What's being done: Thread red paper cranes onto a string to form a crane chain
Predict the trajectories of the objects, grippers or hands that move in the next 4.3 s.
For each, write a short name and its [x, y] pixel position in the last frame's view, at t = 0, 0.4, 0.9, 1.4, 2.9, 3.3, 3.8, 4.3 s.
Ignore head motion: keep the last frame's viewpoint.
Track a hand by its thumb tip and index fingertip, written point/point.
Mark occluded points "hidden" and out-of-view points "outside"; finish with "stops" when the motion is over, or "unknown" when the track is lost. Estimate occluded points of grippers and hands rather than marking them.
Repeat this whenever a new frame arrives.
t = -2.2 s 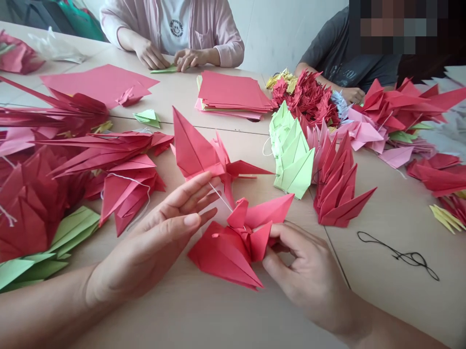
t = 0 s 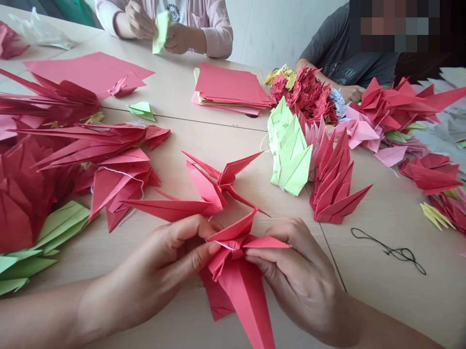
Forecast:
red paper cranes on a white string: [232, 253] [232, 271] [230, 270] [230, 266] [228, 263] [226, 257] stops
left hand: [223, 248]/[219, 260] [236, 273]/[242, 257] [231, 265]/[235, 252] [235, 252]/[228, 248] [232, 248]/[218, 241] [233, 246]/[219, 239] [235, 250]/[219, 240] [235, 256]/[221, 240]
right hand: [261, 250]/[247, 255] [260, 264]/[242, 279] [247, 260]/[237, 275] [245, 261]/[241, 275] [252, 290]/[236, 291] [252, 298]/[221, 280] [252, 289]/[222, 281] [254, 288]/[225, 283]

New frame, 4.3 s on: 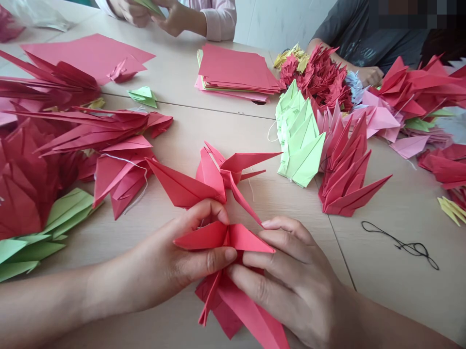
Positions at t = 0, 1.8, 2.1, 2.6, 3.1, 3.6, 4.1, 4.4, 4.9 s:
red paper cranes on a white string: [229, 248] [226, 252] [226, 250] [223, 250] [224, 249] [223, 248] [230, 250] [228, 252] [223, 257]
left hand: [241, 245]/[226, 230] [223, 252]/[224, 222] [226, 251]/[224, 231] [224, 245]/[233, 228] [214, 252]/[237, 216] [220, 245]/[241, 220] [234, 254]/[248, 223] [229, 244]/[247, 237] [228, 235]/[243, 230]
right hand: [261, 278]/[230, 272] [267, 268]/[233, 253] [262, 269]/[230, 253] [254, 277]/[229, 257] [257, 275]/[231, 258] [253, 275]/[226, 259] [249, 281]/[231, 280] [248, 279]/[226, 281] [257, 280]/[227, 275]

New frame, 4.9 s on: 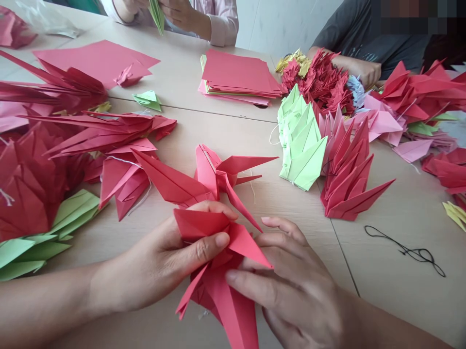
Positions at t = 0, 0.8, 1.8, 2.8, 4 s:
red paper cranes on a white string: [226, 260] [233, 252] [243, 221] [236, 242] [233, 261]
left hand: [230, 237]/[246, 233] [224, 252]/[248, 220] [223, 231]/[227, 224] [232, 238]/[232, 245] [232, 268]/[229, 274]
right hand: [260, 283]/[230, 278] [256, 245]/[248, 253] [262, 228]/[259, 237] [258, 238]/[253, 249] [255, 291]/[248, 257]

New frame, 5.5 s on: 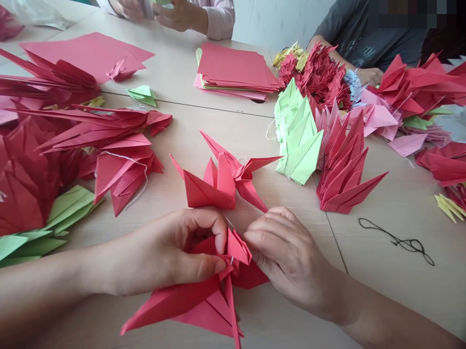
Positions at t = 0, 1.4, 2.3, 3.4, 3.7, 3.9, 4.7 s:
red paper cranes on a white string: [232, 260] [226, 245] [228, 249] [226, 246] [226, 249] [226, 247] [230, 239]
left hand: [230, 263]/[224, 261] [245, 245]/[214, 244] [235, 259]/[207, 249] [230, 258]/[214, 243] [222, 263]/[216, 250] [223, 262]/[214, 248] [221, 240]/[224, 244]
right hand: [248, 240]/[246, 254] [246, 253]/[243, 270] [243, 256]/[247, 275] [246, 249]/[248, 261] [245, 250]/[248, 266] [246, 248]/[248, 263] [255, 240]/[253, 252]

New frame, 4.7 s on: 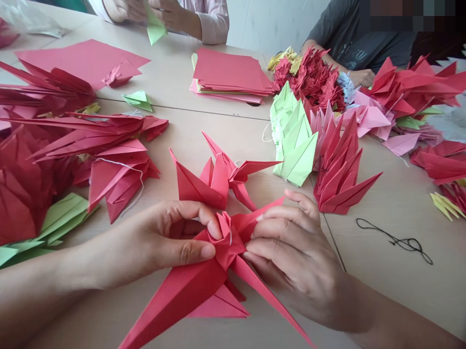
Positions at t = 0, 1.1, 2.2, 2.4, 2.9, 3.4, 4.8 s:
red paper cranes on a white string: [227, 244] [230, 225] [233, 234] [228, 247] [227, 248] [226, 247] [229, 287]
left hand: [218, 246]/[222, 249] [220, 227]/[212, 240] unknown
right hand: [252, 245]/[251, 257] [259, 246]/[253, 248] [264, 245]/[254, 243] [263, 254]/[246, 253] [265, 255]/[251, 260] [265, 258]/[255, 262] [255, 264]/[249, 269]

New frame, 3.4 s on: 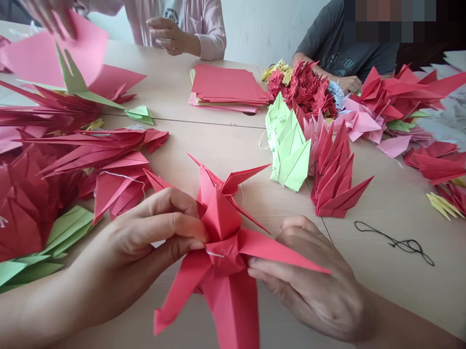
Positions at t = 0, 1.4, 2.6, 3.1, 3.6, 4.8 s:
red paper cranes on a white string: [226, 254] [230, 294] [233, 268] [225, 236] [228, 240] [229, 244]
right hand: [263, 264]/[254, 269] [254, 270]/[248, 276] [259, 255]/[258, 259] [277, 263]/[268, 263] [256, 250]/[253, 258] [266, 250]/[260, 249]

